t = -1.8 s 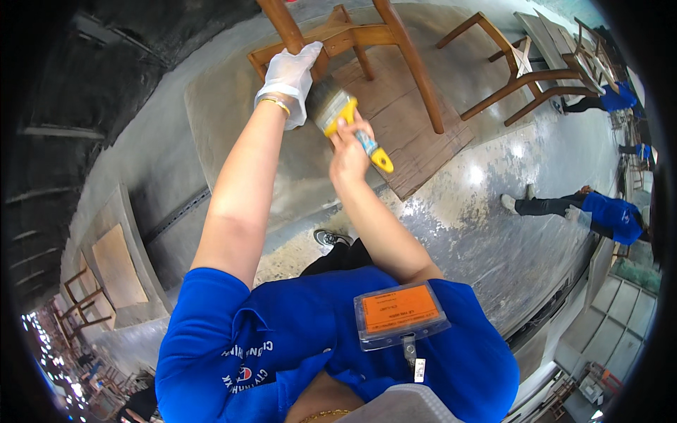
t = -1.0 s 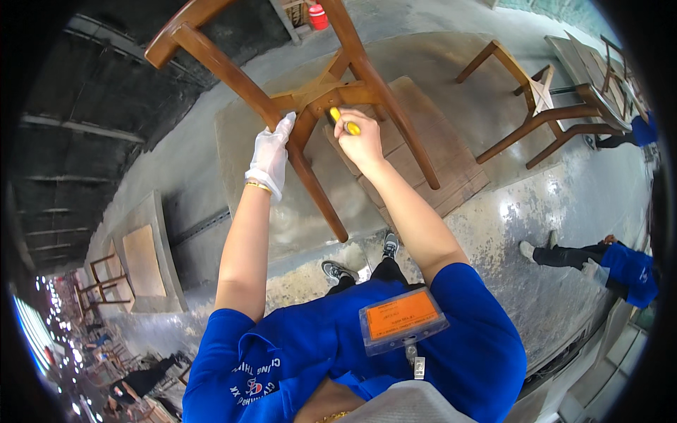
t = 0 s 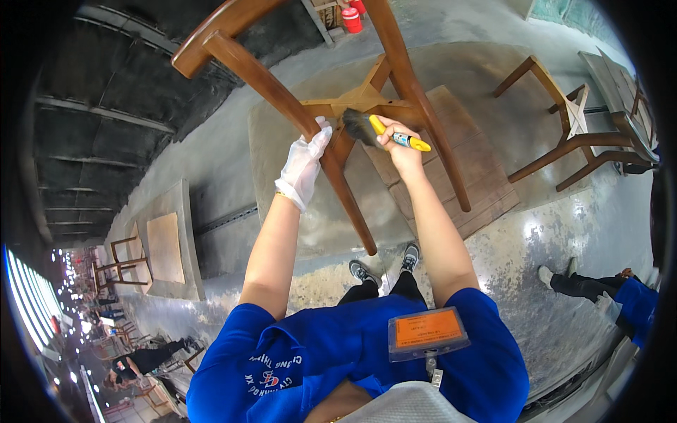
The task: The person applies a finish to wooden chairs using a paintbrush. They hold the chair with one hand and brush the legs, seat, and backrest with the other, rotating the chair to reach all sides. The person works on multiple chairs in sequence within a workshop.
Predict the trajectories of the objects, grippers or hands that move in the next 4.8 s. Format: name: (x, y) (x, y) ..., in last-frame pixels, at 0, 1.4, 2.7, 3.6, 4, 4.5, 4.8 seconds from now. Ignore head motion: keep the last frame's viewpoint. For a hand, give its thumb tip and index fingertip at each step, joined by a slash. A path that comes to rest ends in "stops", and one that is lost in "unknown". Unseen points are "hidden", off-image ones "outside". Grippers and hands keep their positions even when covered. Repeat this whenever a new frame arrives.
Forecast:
wooden chair frame: (360, 102) (343, 143) (376, 149) stops
yellow-handled paintbrush: (380, 129) (503, 252) (453, 196) (483, 224) (478, 229) (471, 263) (477, 272)
left hand: (326, 131)/(325, 124) (399, 129)/(397, 129) (345, 170)/(355, 180) (342, 147)/(360, 145) (347, 143)/(363, 141) (371, 169)/(368, 165) (311, 169)/(302, 145)
right hand: (378, 140)/(385, 142) (502, 254)/(507, 257) (453, 194)/(462, 197) (484, 229)/(491, 233) (484, 241)/(491, 245) (473, 275)/(478, 280) (480, 284)/(485, 291)

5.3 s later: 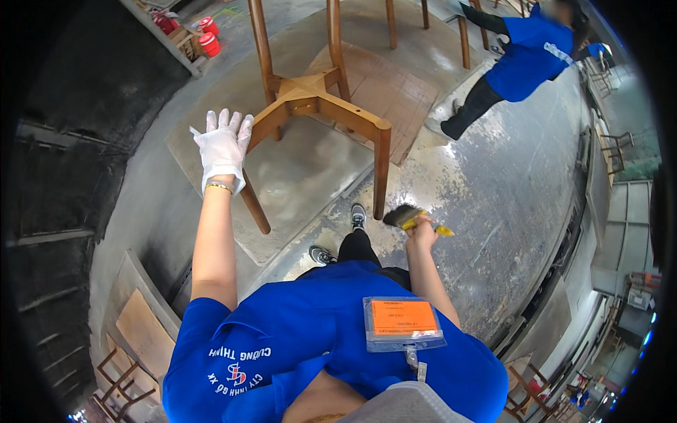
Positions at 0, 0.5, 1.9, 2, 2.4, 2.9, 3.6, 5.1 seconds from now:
wooden chair frame: (301, 90) (301, 89) (311, 72) (313, 70) (315, 68) (313, 57) (323, 50) (336, 40)
yellow-handled paintbrush: (414, 220) (396, 207) (419, 132) (424, 122) (417, 167) (336, 68) (360, 74) (305, 81)
left hand: (247, 124)/(235, 114) (249, 116)/(239, 108) (261, 77)/(249, 89) (262, 75)/(250, 87) (267, 70)/(254, 85) (271, 53)/(258, 68) (277, 47)/(268, 59) (284, 26)/(281, 38)
right hand: (415, 208)/(421, 207) (399, 203)/(408, 205) (420, 141)/(429, 144) (428, 137)/(438, 140) (425, 158)/(426, 155) (337, 79)/(332, 77) (351, 88)/(349, 86) (303, 84)/(309, 84)

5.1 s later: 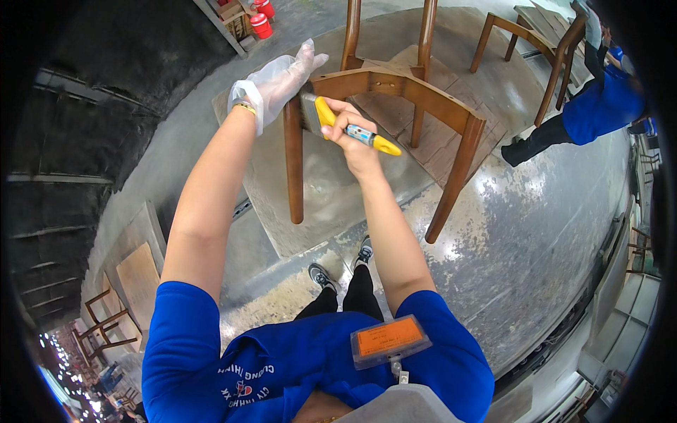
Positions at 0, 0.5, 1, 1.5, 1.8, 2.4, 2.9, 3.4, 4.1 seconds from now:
wooden chair frame: (385, 76) (386, 79) (383, 85) (389, 79) (394, 78) (408, 76) (421, 71) (424, 73) (427, 74)
yellow-handled paintbrush: (336, 122) (313, 150) (318, 141) (328, 157) (317, 218) (331, 148) (385, 204) (467, 219) (470, 280)
left hand: (319, 50)/(320, 59) (309, 37)/(338, 64) (333, 56)/(344, 69) (362, 66)/(355, 76) (370, 63)/(354, 78) (371, 64)/(361, 70) (368, 58)/(363, 55) (365, 60)/(355, 64) (371, 111)/(362, 96)
right hand: (333, 124)/(340, 127) (315, 166)/(316, 171) (318, 160)/(323, 162) (327, 173)/(326, 174) (329, 227)/(322, 226) (334, 166)/(338, 167) (385, 218)/(385, 222) (480, 207)/(483, 211) (476, 276)/(481, 278)

